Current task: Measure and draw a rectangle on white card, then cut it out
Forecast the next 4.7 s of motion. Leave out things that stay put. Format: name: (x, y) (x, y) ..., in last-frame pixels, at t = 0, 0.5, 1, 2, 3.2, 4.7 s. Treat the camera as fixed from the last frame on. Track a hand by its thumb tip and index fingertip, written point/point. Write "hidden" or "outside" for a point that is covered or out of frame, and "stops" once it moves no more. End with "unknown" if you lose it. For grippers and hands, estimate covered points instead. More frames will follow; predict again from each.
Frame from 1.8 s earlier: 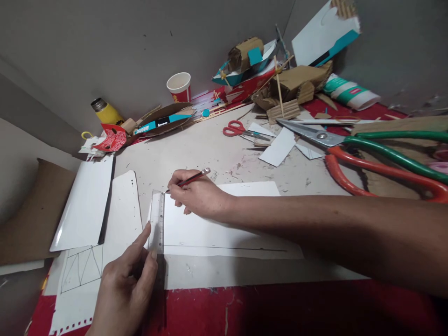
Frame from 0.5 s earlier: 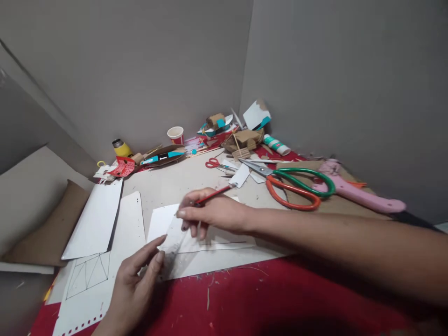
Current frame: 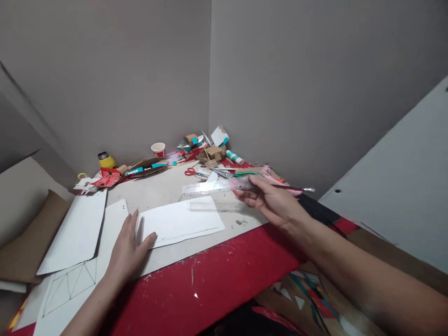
clear plastic ruler: (216, 187) (204, 205) (192, 217) (191, 221) (184, 206) (185, 222)
red and black pencil: (281, 188) (253, 198) (244, 202) (228, 215) (231, 184) (220, 222)
white card with pencil lines: (181, 222) (187, 234) (187, 236) (190, 241) stops
left hand: (152, 231)/(138, 211) (155, 241)/(142, 220) (169, 244)/(178, 221) (167, 235)/(177, 218) (155, 216)/(156, 220) (192, 268)/(179, 224)
right hand: (244, 176)/(247, 179) (224, 191)/(227, 194) (214, 198)/(215, 204) (210, 210)/(202, 213) (208, 191)/(215, 203) (230, 250)/(202, 202)

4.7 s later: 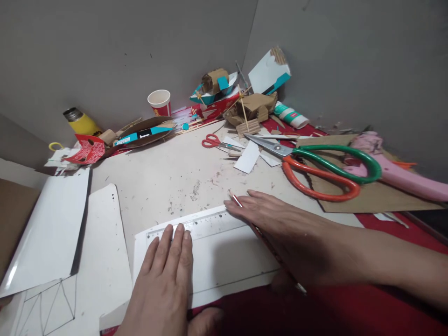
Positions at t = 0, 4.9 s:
red and black pencil: (264, 240) (289, 227)
left hand: (211, 304)/(191, 236) (203, 284)/(199, 237)
right hand: (274, 280)/(233, 205) (255, 217)/(245, 214)

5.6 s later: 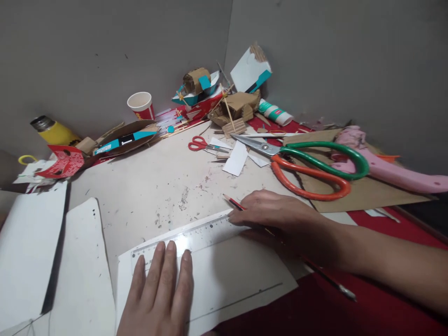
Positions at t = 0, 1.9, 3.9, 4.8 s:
clear plastic ruler: (190, 242) (190, 239) (192, 241) (182, 248)
red and black pencil: (283, 243) (281, 240) (306, 227) (148, 214)
left hand: (204, 324)/(189, 256) (200, 313)/(188, 255) (195, 304)/(189, 256) (209, 320)/(190, 258)
right hand: (246, 229)/(232, 225) (244, 229)/(233, 225) (252, 213)/(234, 207) (128, 239)/(140, 242)

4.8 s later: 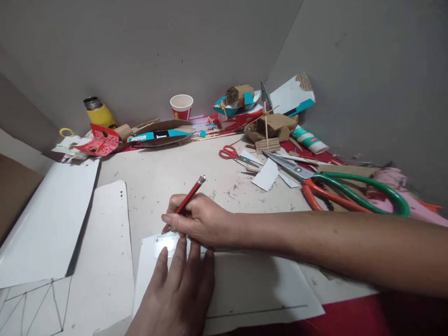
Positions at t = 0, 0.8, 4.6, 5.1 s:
clear plastic ruler: (203, 245) (202, 244) (212, 237) (222, 252)
red and black pencil: (185, 203) (171, 198) (447, 253) (314, 248)
right hand: (163, 221)/(174, 227) (163, 219)/(175, 222) (297, 212)/(281, 218) (276, 246)/(266, 224)

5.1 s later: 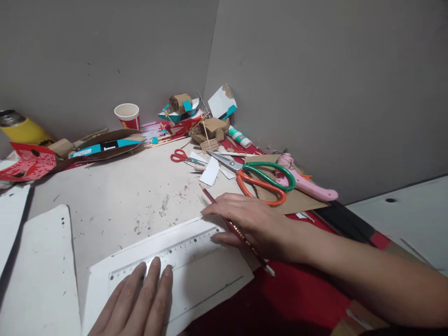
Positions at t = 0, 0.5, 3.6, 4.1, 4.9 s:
clear plastic ruler: (170, 258) (176, 271) (182, 259) (214, 256) (222, 244)
red and black pencil: (237, 231) (236, 250) (267, 225) (285, 217) (248, 216)
right hand: (213, 238)/(205, 221) (221, 257)/(209, 250) (218, 223)/(216, 220) (237, 226)/(229, 222) (230, 217)/(224, 223)

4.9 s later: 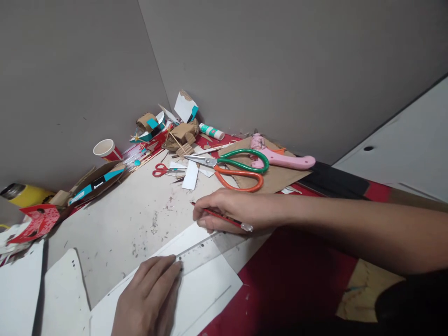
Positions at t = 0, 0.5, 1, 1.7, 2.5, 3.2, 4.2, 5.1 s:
clear plastic ruler: (206, 249) (200, 242) (197, 242) (195, 241) (196, 241) (196, 239) (195, 239) (193, 250)
red and black pencil: (221, 217) (228, 219) (225, 231) (223, 230) (225, 231) (225, 232) (226, 233) (181, 216)
left hand: (164, 282)/(180, 266) (163, 295)/(177, 266) (212, 313)/(189, 265) (216, 325)/(190, 265) (213, 321)/(189, 266) (194, 304)/(188, 265) (195, 306)/(189, 266) (197, 303)/(191, 267)
right hand: (204, 222)/(202, 229) (205, 235)/(191, 221) (218, 238)/(210, 238) (211, 230)/(208, 239) (212, 230)/(206, 237) (215, 227)/(210, 240) (217, 226)/(207, 239) (167, 237)/(173, 242)

